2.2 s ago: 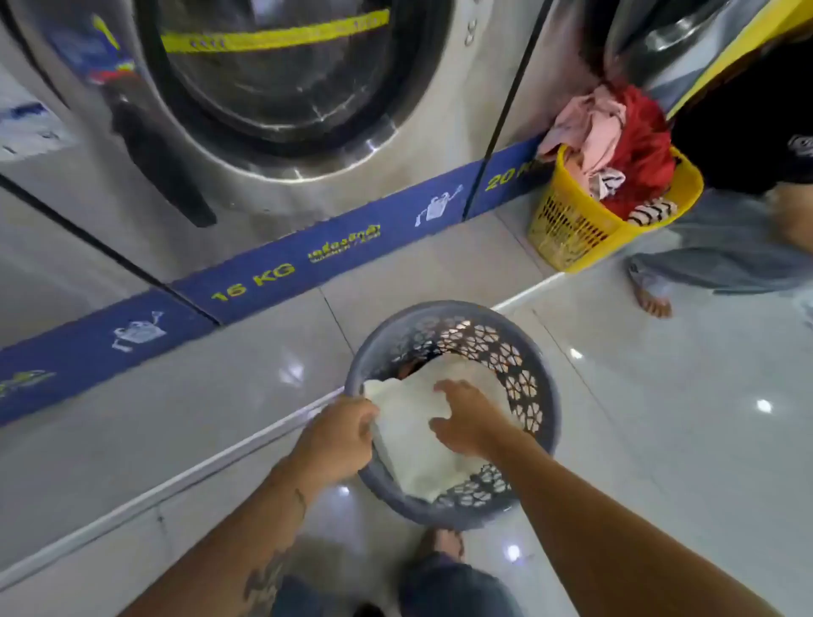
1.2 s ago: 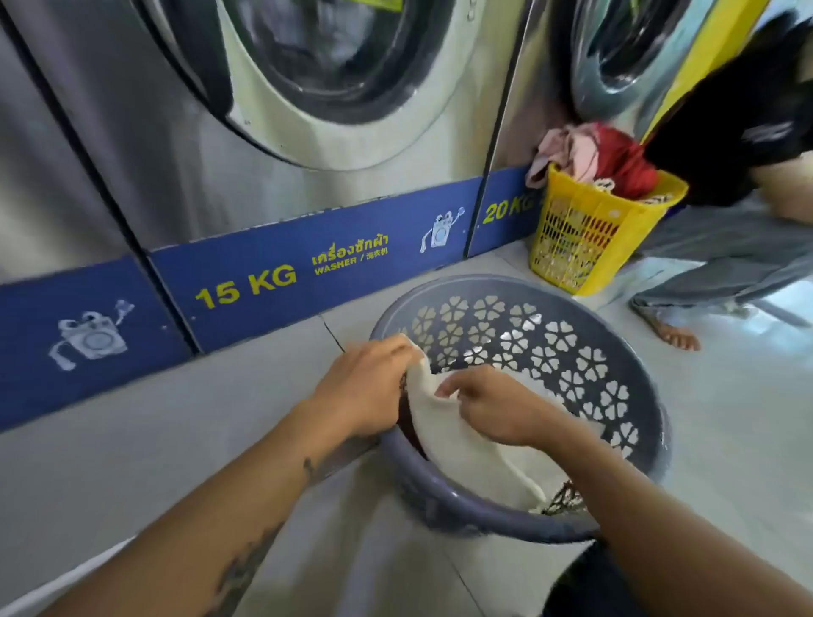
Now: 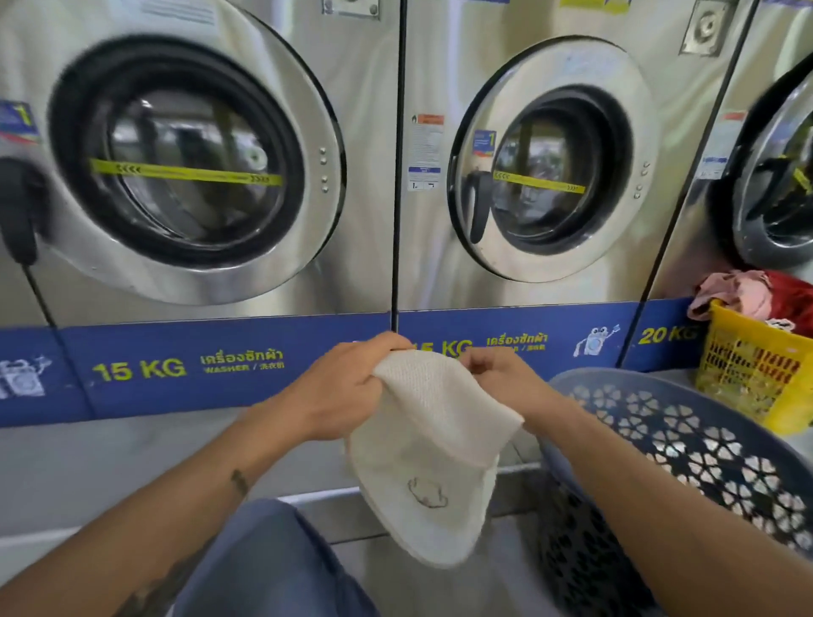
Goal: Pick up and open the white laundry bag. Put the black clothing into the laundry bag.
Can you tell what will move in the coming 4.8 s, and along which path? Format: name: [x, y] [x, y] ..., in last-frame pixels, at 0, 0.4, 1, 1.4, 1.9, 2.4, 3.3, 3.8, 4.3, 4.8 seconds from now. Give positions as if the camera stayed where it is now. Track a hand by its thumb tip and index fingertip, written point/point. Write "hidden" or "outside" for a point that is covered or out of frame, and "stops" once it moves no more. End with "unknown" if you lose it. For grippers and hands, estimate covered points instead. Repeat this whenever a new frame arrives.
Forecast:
white mesh laundry bag: [426, 452] [420, 479] [476, 458] [492, 461] [509, 455] [515, 447] [477, 446] [478, 446] [482, 452] [483, 467]
black garment: hidden [626, 478] [626, 478] [626, 478] [626, 478] [624, 481] [561, 360] [549, 376] [550, 375] [543, 385]
left hand: [370, 378]/[414, 354] [403, 392]/[414, 395] [455, 419]/[474, 408] [480, 404]/[487, 400] [495, 387]/[490, 405] [509, 373]/[498, 392] [487, 352]/[475, 376] [496, 357]/[484, 376] [486, 352]/[476, 379] [490, 377]/[496, 371]
right hand: [459, 386]/[456, 389] [466, 451]/[462, 441] [498, 393]/[500, 375] [562, 412]/[549, 386] [614, 532]/[589, 475] [615, 514]/[603, 499] [531, 424]/[507, 393] [530, 427]/[529, 400] [508, 461]/[497, 415] [529, 452]/[535, 419]

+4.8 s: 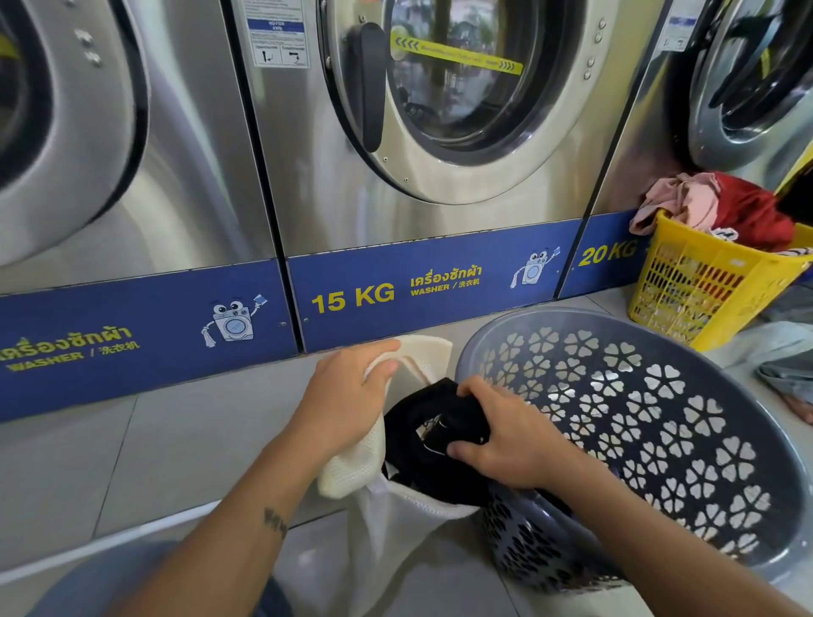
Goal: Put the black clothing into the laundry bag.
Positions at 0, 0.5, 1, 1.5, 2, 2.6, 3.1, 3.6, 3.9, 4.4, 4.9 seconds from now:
white mesh laundry bag: [379, 496] [374, 504] [380, 500] [381, 507] [386, 505] [372, 490] [385, 511] outside [319, 614] [341, 598] outside
black garment: [429, 443] [417, 472] [448, 469] [448, 485] [482, 480] [439, 544] [445, 607] outside [243, 570] [257, 580] [284, 598]
left hand: [390, 357]/[401, 344] [390, 365]/[415, 363] [373, 378]/[413, 384] [389, 376]/[418, 373] [385, 379]/[420, 365] [373, 416]/[415, 380] [384, 430]/[419, 390] [263, 534]/[300, 493] [272, 506]/[313, 472] [287, 505]/[316, 454] [306, 503]/[336, 489]
right hand: [448, 450]/[458, 399] [445, 457]/[452, 392] [475, 462]/[490, 426] [456, 481]/[434, 378] [468, 426]/[489, 379] [424, 501]/[409, 461] [472, 494]/[464, 475] [342, 546]/[339, 523] [350, 583]/[340, 508] [398, 582]/[407, 567] [360, 604]/[355, 572]

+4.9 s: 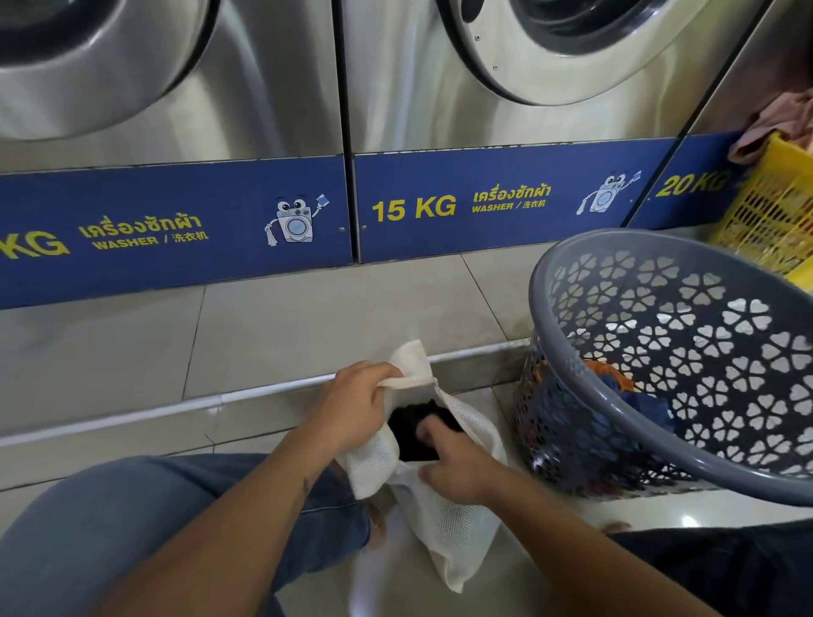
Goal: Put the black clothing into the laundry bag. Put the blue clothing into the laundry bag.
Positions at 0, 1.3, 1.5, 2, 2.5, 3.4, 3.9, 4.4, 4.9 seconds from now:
white mesh laundry bag: [426, 490] [424, 476] [432, 476] [468, 461] [491, 433] [491, 417] [487, 415] [484, 399] [473, 394]
black garment: [413, 430] [429, 422] [435, 420] [473, 415] [510, 400] [513, 391] hidden hidden hidden
blue garment: [642, 410] [642, 410] [642, 410] [642, 410] [626, 410] [607, 407] [576, 331] [529, 366] [533, 356]
left hand: [378, 386]/[405, 378] [384, 396]/[420, 399] [394, 403]/[424, 403] [443, 368]/[463, 365] [482, 341]/[502, 333] [486, 341]/[505, 310] [491, 296]/[511, 259] [495, 300]/[519, 265] [484, 295]/[513, 257]
right hand: [423, 474]/[418, 450] [462, 448]/[459, 449] [472, 436]/[467, 437] [508, 411]/[487, 396] [597, 383]/[579, 350] [608, 385]/[590, 373] [565, 312]/[567, 305] [532, 370]/[547, 318] [520, 421]/[493, 383]

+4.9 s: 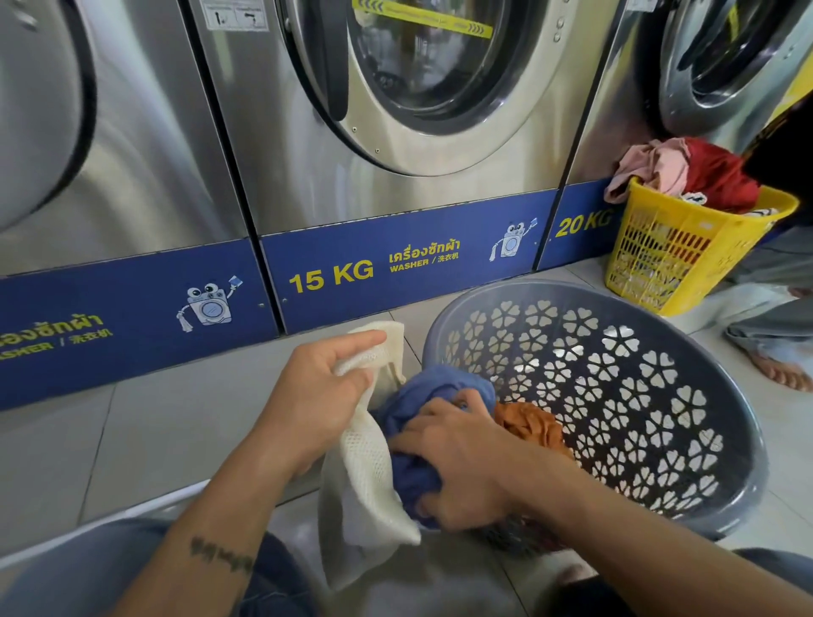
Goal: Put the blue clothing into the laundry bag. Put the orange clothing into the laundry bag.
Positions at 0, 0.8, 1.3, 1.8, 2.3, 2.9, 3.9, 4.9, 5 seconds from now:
white mesh laundry bag: [362, 477] [360, 489] [360, 496] [301, 543] [296, 532] [324, 543] [375, 489] [392, 501] [387, 505]
blue garment: [419, 426] [402, 464] [410, 463] [336, 520] [337, 502] [347, 503] [409, 473] [425, 475] [421, 474]
orange garment: [533, 429] [533, 429] [533, 429] [533, 429] [533, 429] [533, 429] [514, 463] [479, 393] [462, 372]
left hand: [366, 372]/[388, 332] [355, 378]/[377, 343] [370, 389]/[385, 356] [270, 476]/[297, 441] [281, 463]/[305, 431] [275, 458]/[299, 429] [373, 411]/[374, 392] [370, 414]/[391, 392] [367, 408]/[386, 384]
right hand: [415, 497]/[390, 458] [410, 484]/[394, 439] [427, 430]/[417, 400] [381, 545]/[361, 527] [323, 557]/[317, 512] [354, 536]/[351, 483] [504, 437]/[481, 407] [495, 387]/[457, 354] [477, 374]/[446, 344]

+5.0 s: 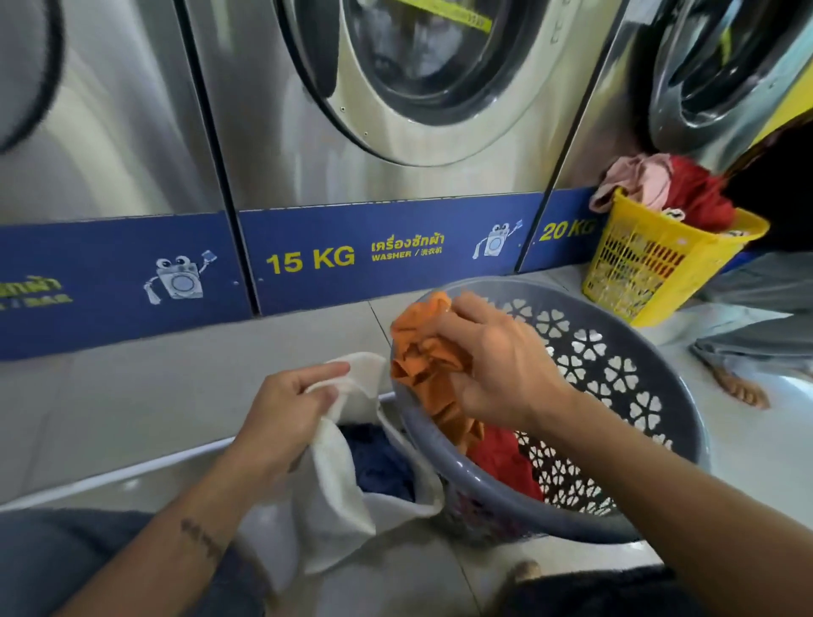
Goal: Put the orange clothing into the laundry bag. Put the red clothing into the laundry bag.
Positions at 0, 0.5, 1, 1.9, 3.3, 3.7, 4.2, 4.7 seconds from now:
white mesh laundry bag: [343, 490] [305, 491] [313, 486] [290, 480] [250, 547] [261, 535] [280, 521] [317, 508]
blue garment: [379, 461] [366, 492] hidden hidden hidden hidden [348, 513] [366, 524]
orange garment: [429, 363] [373, 404] [399, 387] [361, 424] [261, 503] [298, 503] [309, 497] [348, 490]
red garment with white trim: [502, 461] [502, 461] [502, 461] [502, 461] [502, 461] [502, 461] [502, 461] [480, 471]
left hand: [331, 392]/[353, 369] [305, 369]/[331, 343] [303, 361]/[321, 331] [296, 376]/[315, 346] [223, 457]/[250, 429] [260, 450]/[276, 420] [284, 443]/[294, 413] [332, 437]/[342, 414]
right hand: [441, 364]/[414, 333] [412, 420]/[390, 329] [357, 445]/[352, 425] [316, 487]/[326, 447] [258, 527]/[246, 483] [310, 521]/[307, 455] [408, 363]/[390, 323] [463, 464]/[443, 433]

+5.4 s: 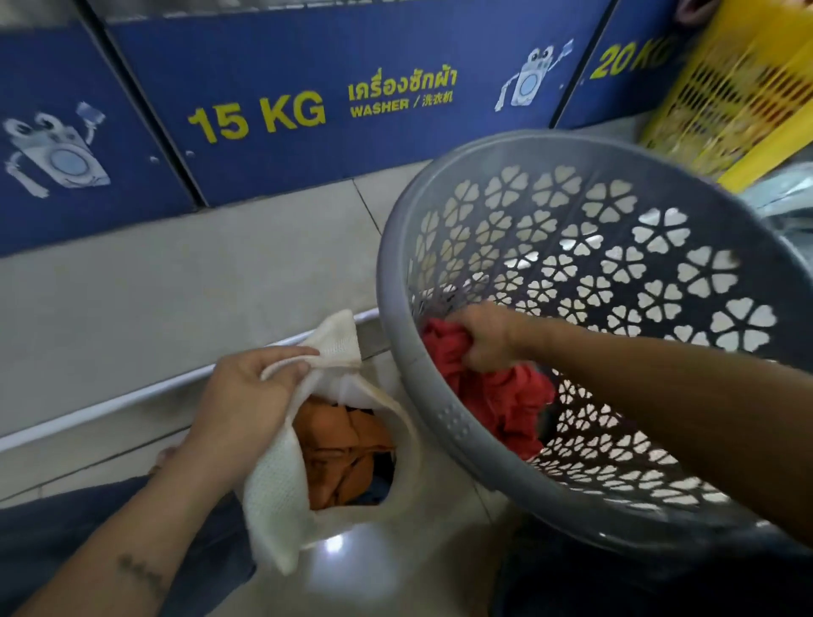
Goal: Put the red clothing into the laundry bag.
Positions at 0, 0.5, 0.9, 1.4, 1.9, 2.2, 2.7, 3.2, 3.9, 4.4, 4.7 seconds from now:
white mesh laundry bag: [305, 471] [294, 527] [199, 549] [233, 528] [231, 560] [175, 526] [202, 528] [211, 616] [158, 584] [175, 565] [200, 565]
orange garment: [337, 452] [342, 469] hidden hidden hidden hidden hidden hidden hidden hidden hidden
red garment with white trim: [493, 388] [487, 280] [435, 324] [400, 358] [357, 363] [371, 378] [352, 396] [324, 463] [296, 472] [259, 482] [260, 449]
left hand: [305, 360]/[321, 349] [250, 338]/[275, 321] [139, 272]/[171, 245] [182, 276]/[202, 242] [172, 282]/[195, 259] [161, 303]/[193, 274] [164, 304]/[193, 275] [179, 440]/[200, 417] [115, 442]/[150, 416] [150, 448]/[182, 429] [129, 431]/[155, 429]
right hand: [467, 359]/[453, 349] [515, 290]/[496, 242] [307, 522]/[279, 472] [439, 348]/[445, 294] [379, 343]/[397, 270] [300, 514]/[249, 481] [395, 397]/[412, 367] [217, 597]/[179, 510] [191, 547]/[157, 477] [251, 484]/[238, 446] [250, 470]/[241, 422]

